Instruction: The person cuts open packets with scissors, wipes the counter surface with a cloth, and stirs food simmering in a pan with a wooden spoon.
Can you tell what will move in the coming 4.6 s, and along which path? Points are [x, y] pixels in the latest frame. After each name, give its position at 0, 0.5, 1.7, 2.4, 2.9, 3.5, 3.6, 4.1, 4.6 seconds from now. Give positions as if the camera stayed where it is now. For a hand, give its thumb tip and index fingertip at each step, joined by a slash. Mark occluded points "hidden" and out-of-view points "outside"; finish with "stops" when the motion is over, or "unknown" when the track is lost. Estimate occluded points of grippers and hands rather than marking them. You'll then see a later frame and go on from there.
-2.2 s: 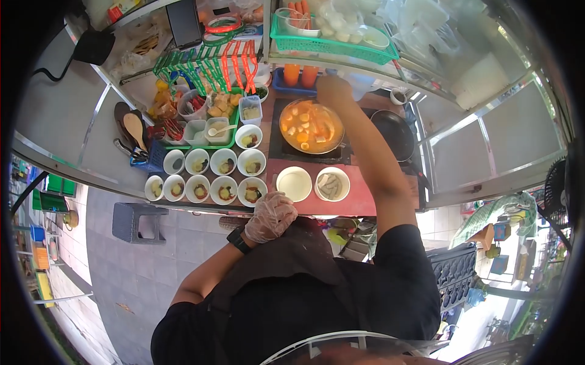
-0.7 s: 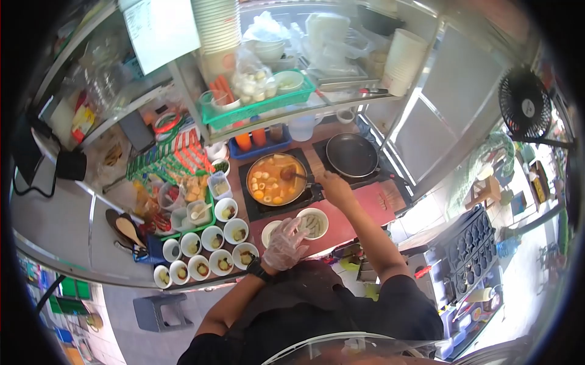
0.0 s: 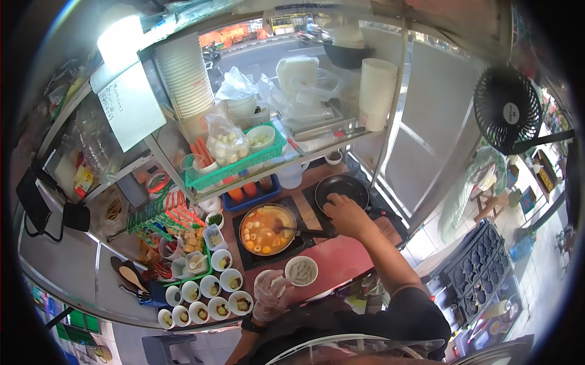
left hand: [291, 289]/[289, 282] [300, 283]/[298, 277] [256, 322]/[252, 318] [270, 321]/[270, 316] [290, 314]/[291, 309] [298, 311]/[299, 305] [298, 311]/[299, 305] [292, 313]/[292, 306] [283, 310]/[286, 302]
right hand: [332, 219]/[328, 213] [348, 203]/[345, 195] [265, 349]/[252, 344] [266, 354]/[248, 345] [279, 338]/[270, 335] [290, 330]/[282, 329] [291, 331]/[283, 330] [283, 330]/[276, 329] [275, 329]/[268, 329]

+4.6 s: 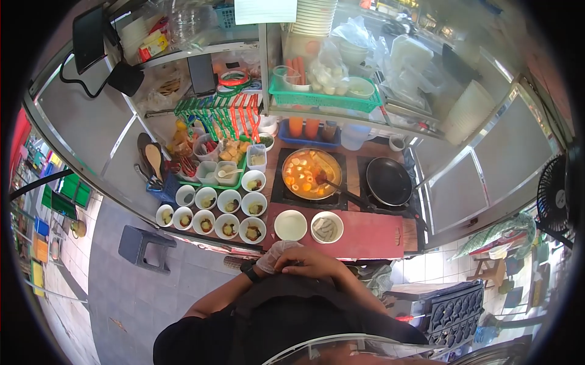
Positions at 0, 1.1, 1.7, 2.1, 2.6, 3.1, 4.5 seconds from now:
left hand: [296, 257]/[303, 250] [286, 254]/[288, 249] [286, 253]/[289, 249] [286, 254]/[291, 248] [286, 256]/[292, 250] [282, 257]/[288, 249] [257, 258]/[262, 250]
right hand: [286, 272]/[278, 268] [273, 261]/[267, 257] [273, 261]/[267, 257] [271, 262]/[266, 259] [273, 263]/[266, 260] [268, 263]/[262, 260] [238, 265]/[235, 262]

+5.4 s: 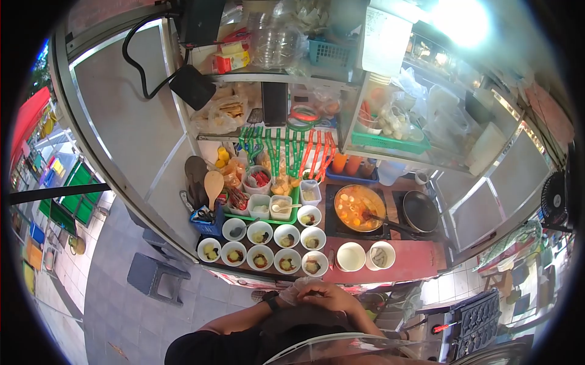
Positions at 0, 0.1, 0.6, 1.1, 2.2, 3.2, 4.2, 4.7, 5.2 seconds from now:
dark wooden spoon: [375, 217] [375, 217] [375, 217] [375, 217] [381, 208] [378, 196] [389, 205] [394, 210] [388, 204]
left hand: [313, 295]/[322, 286] [311, 294]/[318, 285] [308, 296]/[314, 288] [319, 293]/[322, 288] [361, 276]/[361, 274] [367, 276]/[366, 275] [357, 279]/[357, 276] [364, 278]/[363, 276] [365, 280]/[365, 278]
right hand: [305, 300]/[300, 297] [303, 299]/[297, 297] [299, 299]/[294, 297] [310, 296]/[306, 293] [407, 216]/[404, 213] [392, 199]/[390, 199] [371, 199]/[370, 199] [412, 215]/[412, 215] [406, 215]/[405, 216]

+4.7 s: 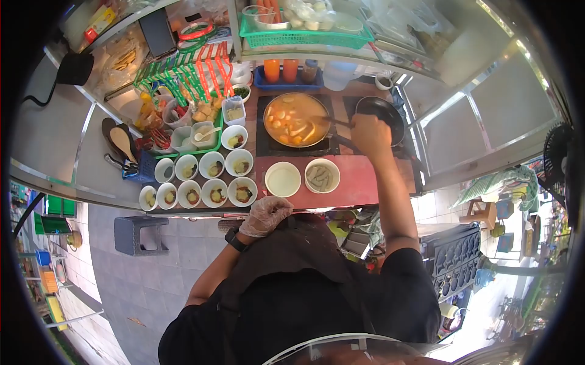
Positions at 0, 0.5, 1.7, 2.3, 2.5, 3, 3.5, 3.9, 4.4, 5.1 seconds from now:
dark wooden spoon: [333, 120] [326, 114] [308, 117] [315, 111] [322, 109] [324, 111] [324, 127] stops
right hand: [354, 127]/[355, 127] [349, 126]/[349, 128] [324, 118]/[323, 120] [332, 120]/[331, 115] [343, 119]/[342, 117] [349, 128]/[346, 122] [348, 148]/[347, 135] [349, 152]/[351, 140] [350, 158]/[359, 158] [353, 159]/[360, 156]

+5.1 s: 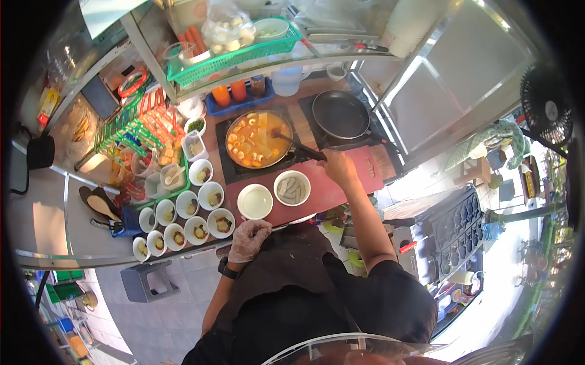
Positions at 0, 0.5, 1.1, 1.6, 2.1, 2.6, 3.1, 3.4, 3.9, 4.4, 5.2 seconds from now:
left hand: [267, 229]/[268, 227] [271, 233]/[272, 231] [304, 139]/[322, 127] unknown
right hand: [318, 162]/[325, 158] [352, 162]/[356, 161] [438, 15]/[451, 5] unknown

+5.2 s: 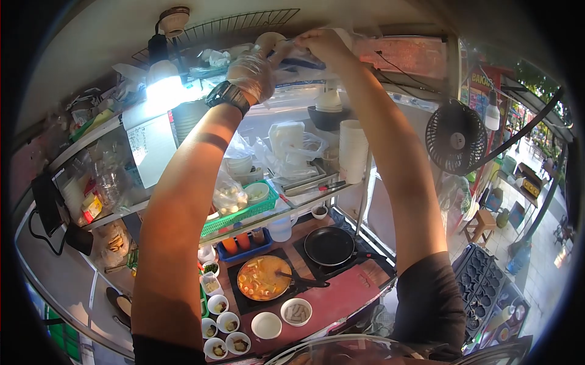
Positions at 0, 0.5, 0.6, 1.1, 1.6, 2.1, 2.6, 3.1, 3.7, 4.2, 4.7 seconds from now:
dark wooden spoon: [284, 275] [284, 275] [284, 275] [284, 275] [284, 275] [284, 275] [284, 275] [280, 269] [266, 277] [257, 276] [262, 271]
small clear plastic bag: [286, 49] [289, 37] [291, 44] hidden hidden hidden hidden hidden hidden hidden hidden
left hand: [266, 70]/[294, 44] [276, 72]/[287, 53] [270, 69]/[279, 52] [261, 69]/[250, 61] [277, 98]/[286, 71] [288, 328]/[291, 312] [286, 337]/[282, 316] [283, 338]/[277, 317] [281, 364]/[284, 361] outside outside
right hand: [294, 40]/[296, 42] [297, 30]/[311, 28] [298, 23]/[312, 20] [353, 107]/[358, 102] [347, 299]/[350, 297] [348, 299]/[351, 298] [317, 284]/[317, 276] [298, 276]/[294, 272] [275, 283]/[276, 280] [270, 282]/[271, 280] [272, 277]/[272, 274]

